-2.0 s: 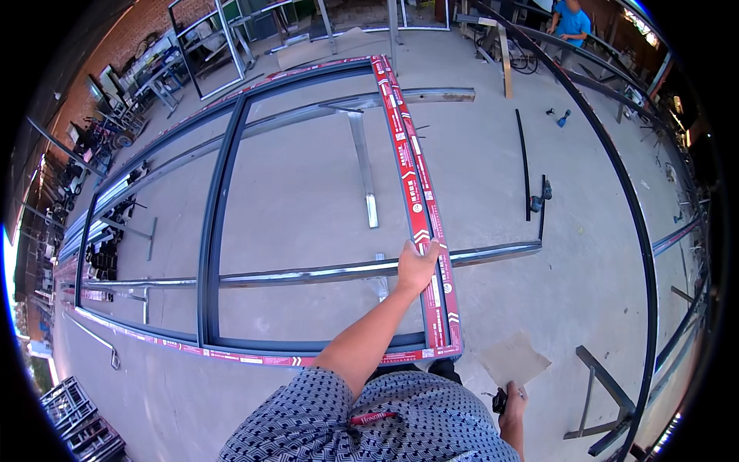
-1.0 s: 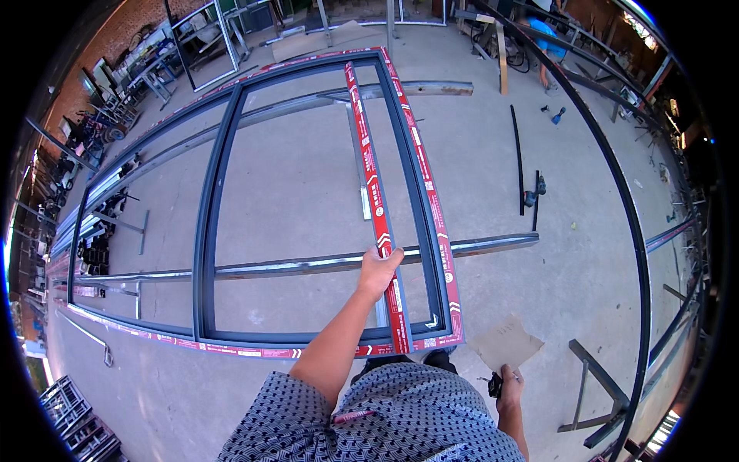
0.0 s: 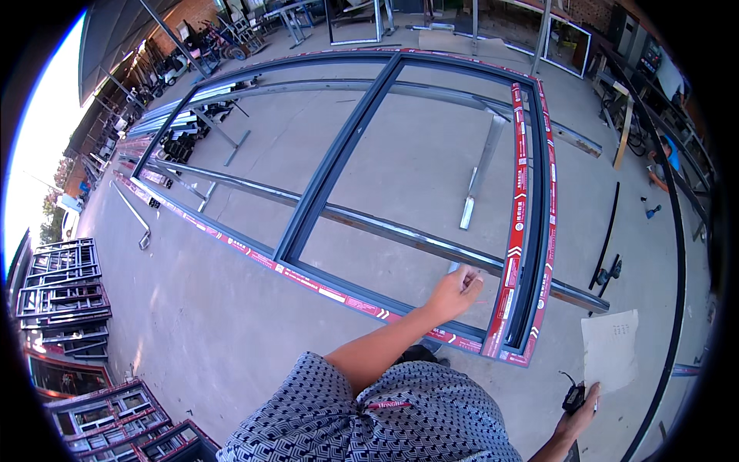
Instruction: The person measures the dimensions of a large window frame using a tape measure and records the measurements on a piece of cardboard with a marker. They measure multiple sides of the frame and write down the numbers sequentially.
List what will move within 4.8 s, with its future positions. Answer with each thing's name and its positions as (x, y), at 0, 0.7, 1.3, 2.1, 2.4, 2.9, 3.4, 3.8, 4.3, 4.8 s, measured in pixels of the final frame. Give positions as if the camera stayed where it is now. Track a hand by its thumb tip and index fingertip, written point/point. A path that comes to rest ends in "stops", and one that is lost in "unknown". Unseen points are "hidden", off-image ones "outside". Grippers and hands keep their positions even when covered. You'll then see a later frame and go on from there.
torn piece of cardboard with numbers: (610, 350) (542, 335) (462, 321) (402, 312) (404, 313) (403, 317) (394, 309) (370, 300) (351, 298) (300, 271)
black tape measure with green blade: (574, 398) (529, 406) (522, 411) (434, 388) (411, 383) (397, 385) (389, 385) (391, 376) (384, 372) (306, 332)
white marker with black end: (596, 404) (554, 396) (537, 393) (459, 376) (432, 367) (418, 372) (409, 370) (408, 360) (398, 353) (317, 313)
left hand: (482, 279)/(474, 279) (494, 359)/(492, 365) (427, 345)/(429, 352) (366, 323)/(369, 333) (370, 322)/(373, 333) (372, 320)/(381, 324) (364, 315)/(373, 316) (337, 317)/(344, 317) (319, 318)/(326, 319) (275, 283)/(285, 283)
right hand: (597, 386)/(594, 381) (545, 380)/(538, 370) (538, 387)/(527, 391) (448, 358)/(440, 363) (425, 354)/(417, 359) (411, 357)/(404, 360) (398, 357)/(393, 361) (393, 351)/(389, 354) (382, 347)/(381, 352) (307, 303)/(306, 310)

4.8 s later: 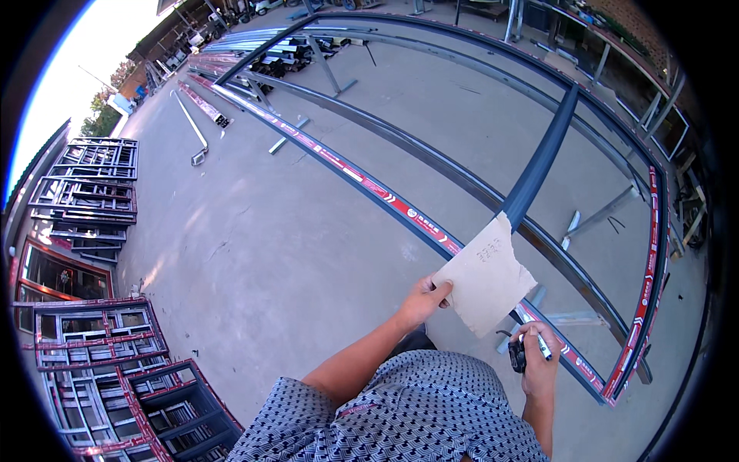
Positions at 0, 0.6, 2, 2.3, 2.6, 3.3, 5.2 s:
torn piece of cardboard with numbers: (485, 278) (345, 249) (204, 210) (204, 190) (183, 171) (171, 144) (230, 52)
black tape measure with green blade: (517, 356) (423, 272) (228, 167) (227, 155) (207, 131) (189, 122) (236, 57)
white marker with black end: (539, 340) (428, 249) (231, 158) (230, 147) (206, 125) (191, 117) (239, 55)
left hand: (451, 282)/(457, 283) (323, 276)/(328, 271) (192, 225)/(196, 224) (194, 202)/(198, 202) (178, 182)/(181, 183) (163, 152)/(166, 153) (226, 55)/(228, 56)
right hand: (531, 327)/(521, 333) (415, 248)/(413, 255) (223, 160)/(226, 168) (225, 149)/(226, 155) (202, 128)/(204, 133) (187, 118)/(189, 123) (239, 54)/(238, 56)

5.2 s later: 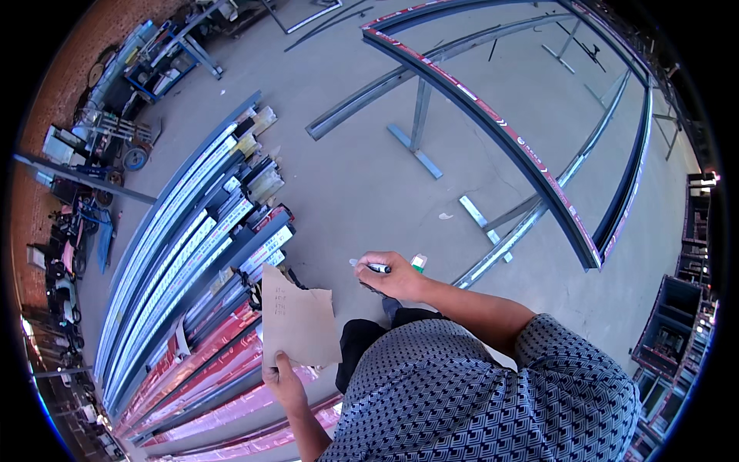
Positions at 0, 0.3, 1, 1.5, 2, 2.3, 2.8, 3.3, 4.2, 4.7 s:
torn piece of cardboard with numbers: (299, 321) (310, 204) (366, 95) (380, 94) (386, 92) (389, 88) stops
black tape measure with green blade: (369, 283) (408, 229) (455, 161) (459, 146) (465, 149) (465, 151) (439, 151) (403, 132) (449, 153) (529, 263)
white marker with black end: (372, 266) (416, 209) (463, 146) hidden hidden hidden (459, 149) (419, 128) (463, 156) (514, 291)
left hand: (281, 352)/(285, 344) (273, 230)/(277, 222) (331, 103)/(338, 103) (346, 99)/(351, 102) (357, 98)/(361, 103) (365, 91)/(366, 99) (365, 97)/(357, 107) (404, 121)/(404, 126) (442, 132)/(440, 131) (444, 7)/(453, 16)
right hand: (360, 270)/(361, 276) (405, 204)/(399, 212) (473, 148)/(467, 147) (478, 137)/(474, 132) (483, 141)/(478, 135) (483, 142)/(477, 137) (456, 141)/(448, 139) (416, 115)/(415, 125) (444, 143)/(455, 152) (501, 284)/(506, 283)

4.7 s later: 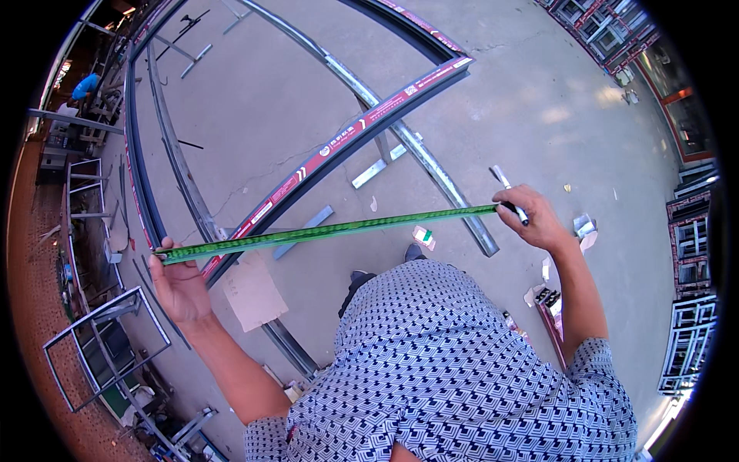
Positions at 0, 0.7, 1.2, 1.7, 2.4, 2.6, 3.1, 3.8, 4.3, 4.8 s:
black tape measure with green blade: (512, 210) (492, 192) (460, 151) (578, 240) (497, 126) (486, 110) (536, 161) (524, 136) (509, 117) (505, 108)
white marker with black end: (510, 196) (496, 195) (468, 146) (570, 275) (509, 139) (496, 119) (548, 211) (543, 183) (529, 158) (526, 147)
left hand: (153, 259)/(163, 247) (336, 96)/(359, 100) (419, 105)/(431, 122) (292, 9)/(302, 14) (405, 30)/(419, 40) (410, 34)/(424, 45) outside outside stops
right hand: (501, 211)/(500, 204) (482, 197)/(485, 196) (452, 146)/(458, 150) (560, 275)/(563, 270) (496, 137)/(500, 143) (483, 116)/(487, 123) (538, 208)/(540, 211) (533, 181)/(535, 182) (518, 155)/(522, 157) (514, 145)/(518, 147)

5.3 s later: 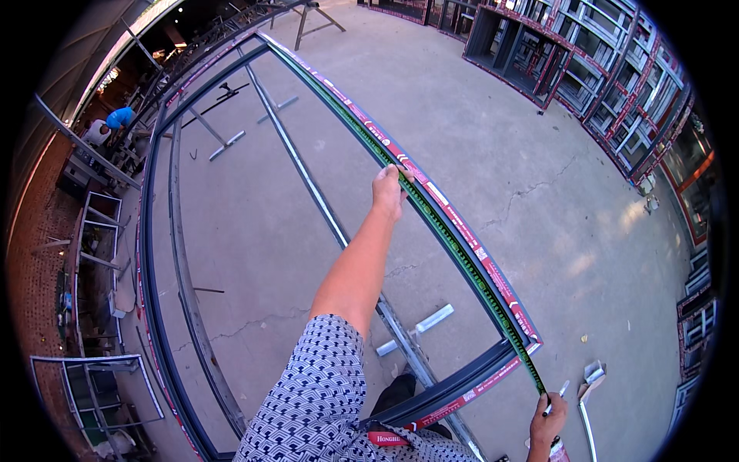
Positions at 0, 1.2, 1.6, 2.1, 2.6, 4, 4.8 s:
left hand: (394, 165)/(402, 169) (389, 160)/(398, 164) (387, 159)/(396, 163) (385, 157)/(392, 161) (365, 146)/(374, 150) (361, 141)/(371, 144) (361, 140)/(371, 143)

